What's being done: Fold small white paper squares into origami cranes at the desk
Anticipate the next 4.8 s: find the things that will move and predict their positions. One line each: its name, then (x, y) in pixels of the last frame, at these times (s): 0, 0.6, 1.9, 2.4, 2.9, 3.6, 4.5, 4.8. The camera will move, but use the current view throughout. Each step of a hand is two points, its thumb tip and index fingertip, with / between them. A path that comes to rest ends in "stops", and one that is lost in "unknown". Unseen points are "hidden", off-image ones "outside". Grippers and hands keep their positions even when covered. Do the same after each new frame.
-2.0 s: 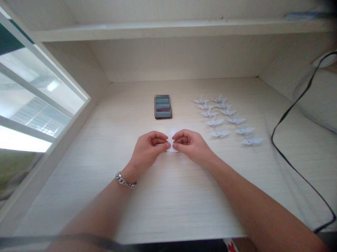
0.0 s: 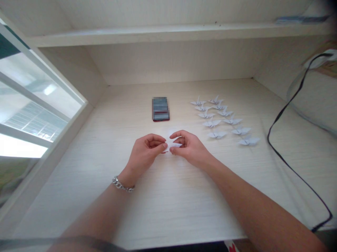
right hand: (172, 150)/(170, 138) (173, 150)/(172, 139) (172, 142)/(171, 145) (172, 143)/(171, 144) (171, 147)/(169, 147) (171, 145)/(168, 145) stops

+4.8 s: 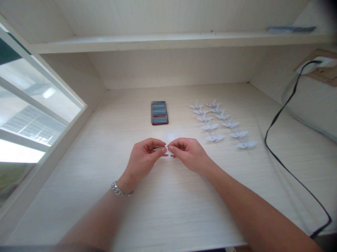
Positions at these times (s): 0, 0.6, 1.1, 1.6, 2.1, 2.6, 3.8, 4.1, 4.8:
left hand: (167, 150)/(166, 146) (168, 150)/(165, 145) (166, 149)/(163, 144) (166, 149)/(162, 140) (165, 149)/(163, 141) (163, 150)/(164, 144) stops

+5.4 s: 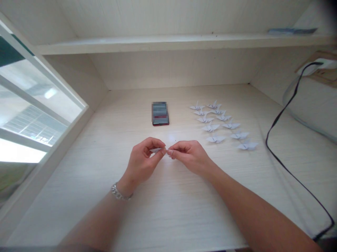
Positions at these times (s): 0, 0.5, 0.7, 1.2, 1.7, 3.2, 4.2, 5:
left hand: (166, 151)/(165, 147) (165, 150)/(164, 147) (166, 150)/(165, 146) (166, 150)/(166, 148) (167, 150)/(166, 148) (168, 153)/(165, 149) (167, 151)/(167, 146) (164, 156)/(165, 159)
right hand: (170, 152)/(167, 154) (172, 152)/(169, 153) (173, 151)/(168, 152) (173, 150)/(168, 152) (170, 150)/(169, 153) (175, 155)/(170, 158) (171, 152)/(169, 155) (177, 154)/(172, 156)

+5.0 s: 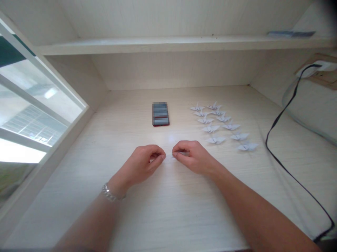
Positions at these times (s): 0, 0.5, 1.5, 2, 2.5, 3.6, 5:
partly folded white paper: (169, 155) (169, 155) (168, 150) (161, 150) (161, 153) (164, 144) (166, 139)
left hand: (164, 157)/(165, 160) (165, 156)/(167, 159) (168, 151)/(166, 147) (161, 148)/(158, 145) (165, 151)/(161, 147) (166, 150)/(161, 139) (167, 145)/(165, 145)
right hand: (177, 154)/(173, 157) (176, 155)/(172, 159) (171, 151)/(171, 157) (176, 132)/(172, 134) (167, 112)/(164, 112) (170, 149)/(168, 144) (172, 144)/(170, 143)

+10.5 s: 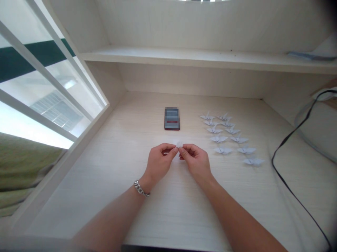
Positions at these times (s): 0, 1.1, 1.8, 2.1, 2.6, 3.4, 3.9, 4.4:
partly folded white paper: (179, 146) (179, 155) (178, 154) (177, 154) (178, 153) (181, 151) (181, 151) (183, 153)
left hand: (178, 149)/(179, 148) (179, 150)/(179, 152) (180, 149)/(180, 152) (179, 149)/(178, 152) (179, 150)/(179, 151) (182, 152)/(182, 154) (183, 153)/(182, 155) (184, 155)/(183, 158)

